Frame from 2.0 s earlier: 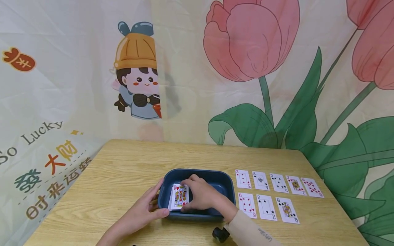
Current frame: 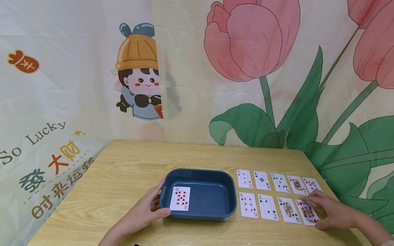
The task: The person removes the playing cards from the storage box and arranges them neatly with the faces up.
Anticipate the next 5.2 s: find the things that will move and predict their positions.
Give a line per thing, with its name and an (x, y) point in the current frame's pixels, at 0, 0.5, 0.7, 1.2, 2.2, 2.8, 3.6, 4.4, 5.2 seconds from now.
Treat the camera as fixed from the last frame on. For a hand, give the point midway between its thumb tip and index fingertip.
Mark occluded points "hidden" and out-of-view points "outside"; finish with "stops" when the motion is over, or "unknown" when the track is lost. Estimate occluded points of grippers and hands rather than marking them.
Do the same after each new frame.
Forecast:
nine of hearts playing card: (180, 198) (180, 198) (180, 198) (180, 198) (180, 198) (181, 198) (188, 190) (294, 191) (326, 213)
right hand: (293, 209) (292, 209) (293, 210) (291, 203) (180, 189) (172, 196) (178, 188) (279, 188) (313, 210)

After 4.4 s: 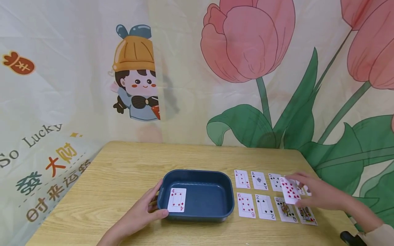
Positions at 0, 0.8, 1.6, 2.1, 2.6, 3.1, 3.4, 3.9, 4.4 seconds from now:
nine of hearts playing card: (291, 191) (323, 213) stops
right hand: (276, 188) (310, 209) (309, 210) (307, 201) (261, 174) (183, 186) (170, 194) (168, 196) (167, 197)

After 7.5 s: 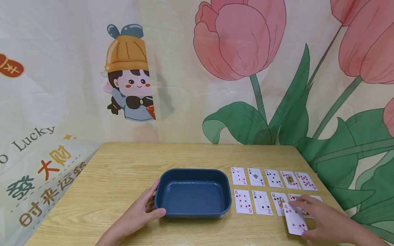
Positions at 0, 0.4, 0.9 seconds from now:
four of diamonds playing card: (295, 219) (257, 227) (248, 232)
right hand: (280, 218) (242, 225) (232, 232)

